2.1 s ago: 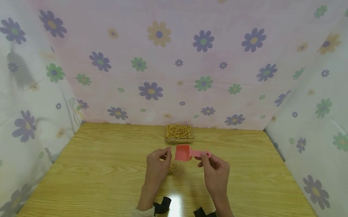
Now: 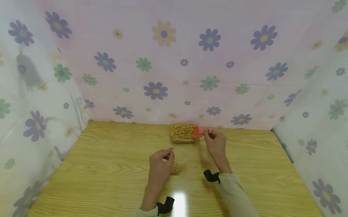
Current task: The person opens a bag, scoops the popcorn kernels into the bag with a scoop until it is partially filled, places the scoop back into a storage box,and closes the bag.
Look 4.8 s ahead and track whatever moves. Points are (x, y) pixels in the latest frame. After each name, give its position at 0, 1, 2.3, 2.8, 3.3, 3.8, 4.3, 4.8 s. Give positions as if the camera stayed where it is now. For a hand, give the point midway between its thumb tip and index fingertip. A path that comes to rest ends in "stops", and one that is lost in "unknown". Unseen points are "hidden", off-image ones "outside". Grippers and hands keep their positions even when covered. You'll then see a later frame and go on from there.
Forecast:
pink plastic scoop: (200, 132) (191, 132) (194, 127) (194, 132) (194, 137) (194, 150) (193, 157) (190, 157)
right hand: (200, 132) (197, 132) (204, 133) (205, 137) (206, 145) (207, 156) (206, 159) (204, 157)

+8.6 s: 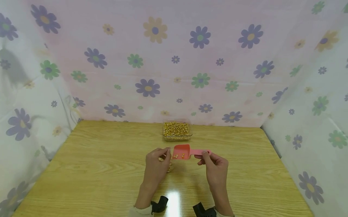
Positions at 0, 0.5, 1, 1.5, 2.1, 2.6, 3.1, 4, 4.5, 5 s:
pink plastic scoop: (186, 152) (185, 153) (187, 152) (188, 152) (189, 136) (186, 131) (186, 131) stops
right hand: (197, 152) (195, 153) (195, 152) (196, 152) (193, 135) (189, 132) (186, 131) (192, 132) (194, 135) (194, 135)

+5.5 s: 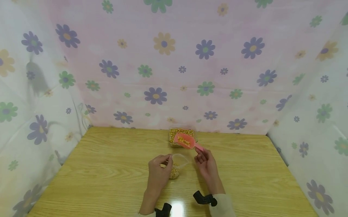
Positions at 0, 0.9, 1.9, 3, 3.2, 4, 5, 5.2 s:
pink plastic scoop: (188, 142) (189, 155) (192, 157) (189, 158) stops
right hand: (200, 148) (202, 161) (205, 158) (201, 158) (201, 159) (198, 159) stops

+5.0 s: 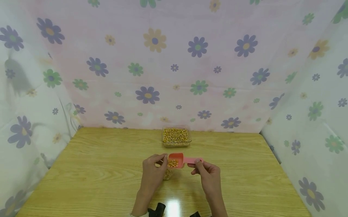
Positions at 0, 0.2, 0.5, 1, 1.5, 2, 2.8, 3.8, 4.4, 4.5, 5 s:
pink plastic scoop: (180, 160) (180, 161) (179, 161) (178, 162) (178, 162) (178, 162) (183, 161) (198, 147) (189, 134) (189, 135) (184, 136)
right hand: (190, 160) (190, 160) (188, 161) (187, 161) (185, 162) (184, 162) (191, 161) (207, 148) (193, 134) stops

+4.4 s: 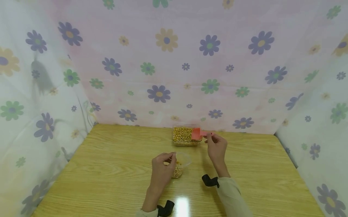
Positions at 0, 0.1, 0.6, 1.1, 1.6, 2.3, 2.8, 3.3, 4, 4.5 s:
pink plastic scoop: (199, 134) (199, 134) (195, 135) (193, 135) (192, 134) (192, 137) (188, 145) (189, 155) (193, 159) (193, 158)
right hand: (203, 134) (201, 134) (201, 134) (201, 136) (203, 137) (204, 142) (201, 149) (203, 158) (207, 160) (208, 159)

